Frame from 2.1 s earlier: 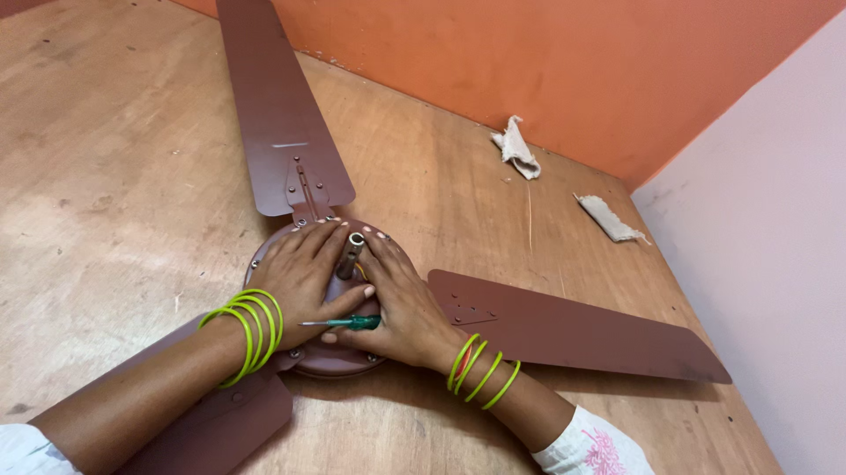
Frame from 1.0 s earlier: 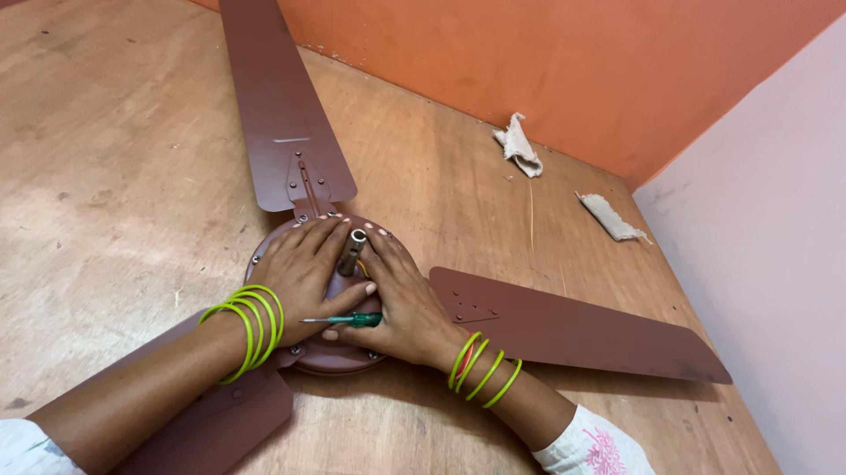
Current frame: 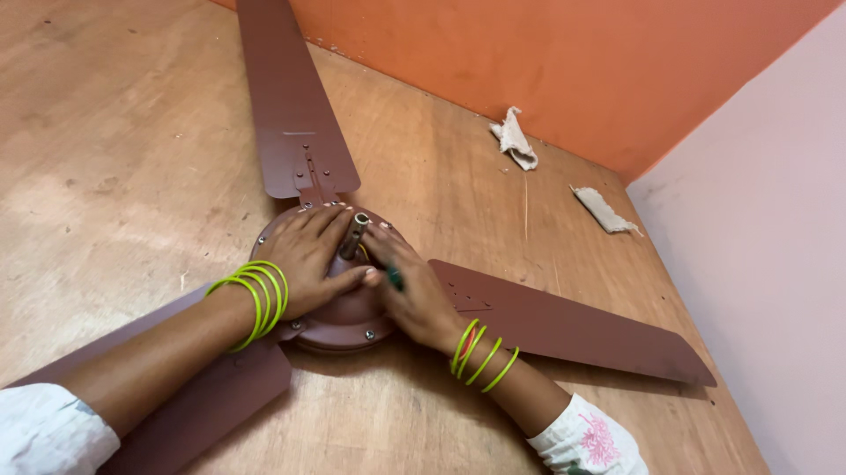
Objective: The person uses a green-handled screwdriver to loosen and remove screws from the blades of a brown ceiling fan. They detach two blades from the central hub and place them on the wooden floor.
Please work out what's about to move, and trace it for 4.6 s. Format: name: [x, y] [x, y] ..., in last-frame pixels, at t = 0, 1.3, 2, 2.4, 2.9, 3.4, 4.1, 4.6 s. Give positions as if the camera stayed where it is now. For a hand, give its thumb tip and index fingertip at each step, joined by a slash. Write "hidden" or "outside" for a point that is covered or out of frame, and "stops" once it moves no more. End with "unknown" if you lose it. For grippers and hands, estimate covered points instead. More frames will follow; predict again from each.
green-handled screwdriver: [390, 273] [461, 260] [450, 257] [442, 253] [443, 255] [440, 247] [445, 250] [442, 255]
left hand: [368, 274]/[343, 207] [401, 338]/[391, 276] [402, 312]/[398, 269] [400, 314]/[398, 271] [404, 316]/[399, 268] [434, 260]/[434, 235] [435, 270]/[436, 251] [435, 273]/[428, 259]
right hand: [360, 273]/[363, 228] [463, 259]/[461, 250] [455, 257]/[453, 231] [447, 257]/[441, 225] [446, 258]/[440, 220] [441, 256]/[441, 200] [440, 252]/[446, 238] [438, 259]/[439, 244]

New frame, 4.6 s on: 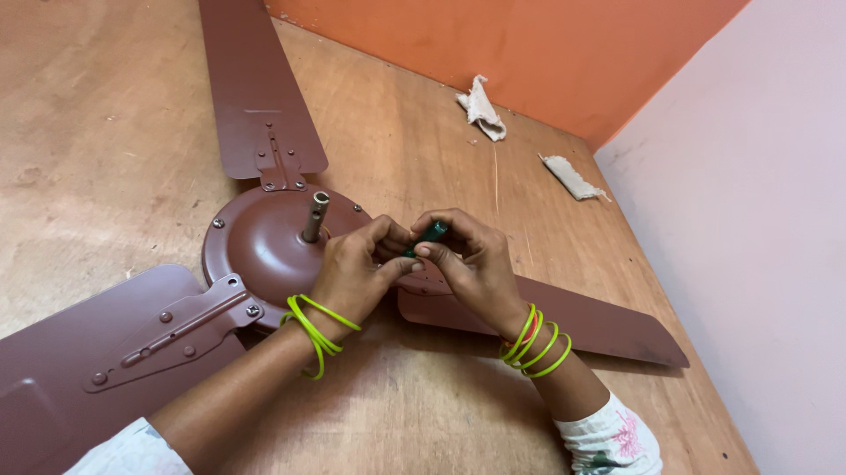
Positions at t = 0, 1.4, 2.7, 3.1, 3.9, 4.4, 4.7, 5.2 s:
right hand: [420, 247]/[420, 230] [416, 238]/[425, 227] [429, 238]/[413, 207] [423, 234]/[435, 212] [424, 234]/[426, 214] [424, 235]/[433, 210] [438, 230]/[427, 218] [429, 233]/[431, 211]

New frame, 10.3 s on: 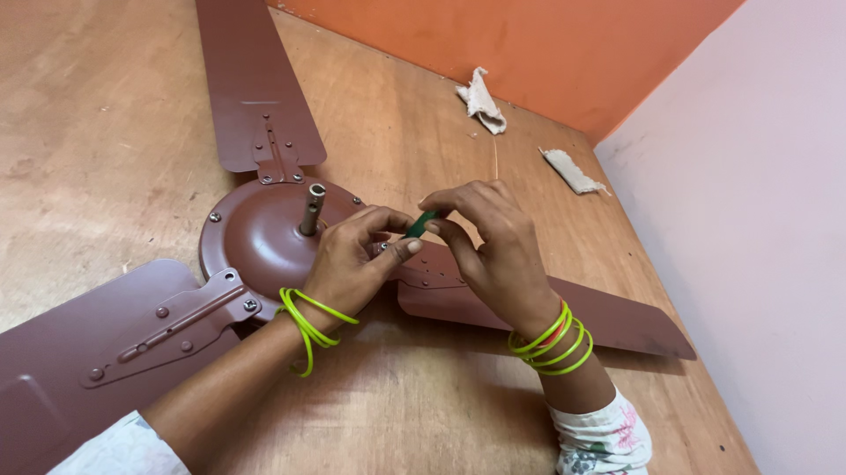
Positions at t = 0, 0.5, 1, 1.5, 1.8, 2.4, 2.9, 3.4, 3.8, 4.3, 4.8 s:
green-handled screwdriver: [418, 227] [419, 227] [419, 227] [419, 227] [420, 226] [417, 227] [396, 213] [383, 202] [382, 202] [394, 207] [403, 213]
left hand: [417, 241]/[412, 224] [414, 240]/[412, 225] [415, 242]/[412, 226] [417, 242]/[411, 224] [415, 241]/[412, 227] [415, 242]/[412, 226] [402, 224]/[395, 216] [392, 211]/[386, 204] [390, 211]/[385, 206] [398, 217]/[390, 208] [409, 225]/[403, 215]
right hand: [434, 222]/[429, 204] [430, 224]/[431, 204] [429, 225]/[430, 201] [439, 223]/[430, 204] [428, 231]/[437, 195] [424, 225]/[430, 202] [452, 198]/[449, 172] [388, 277]/[397, 257] [430, 226]/[419, 220] [430, 216]/[427, 203] [418, 219]/[410, 186]

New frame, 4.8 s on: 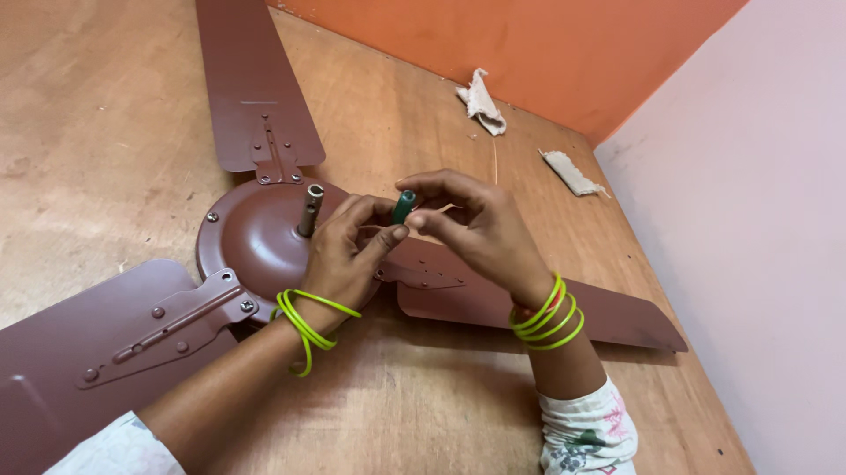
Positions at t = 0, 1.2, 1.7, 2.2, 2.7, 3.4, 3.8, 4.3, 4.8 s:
right hand: [415, 219]/[407, 187] [411, 209]/[421, 198] [409, 208]/[423, 202] [410, 209]/[420, 199] [410, 208]/[424, 202] stops

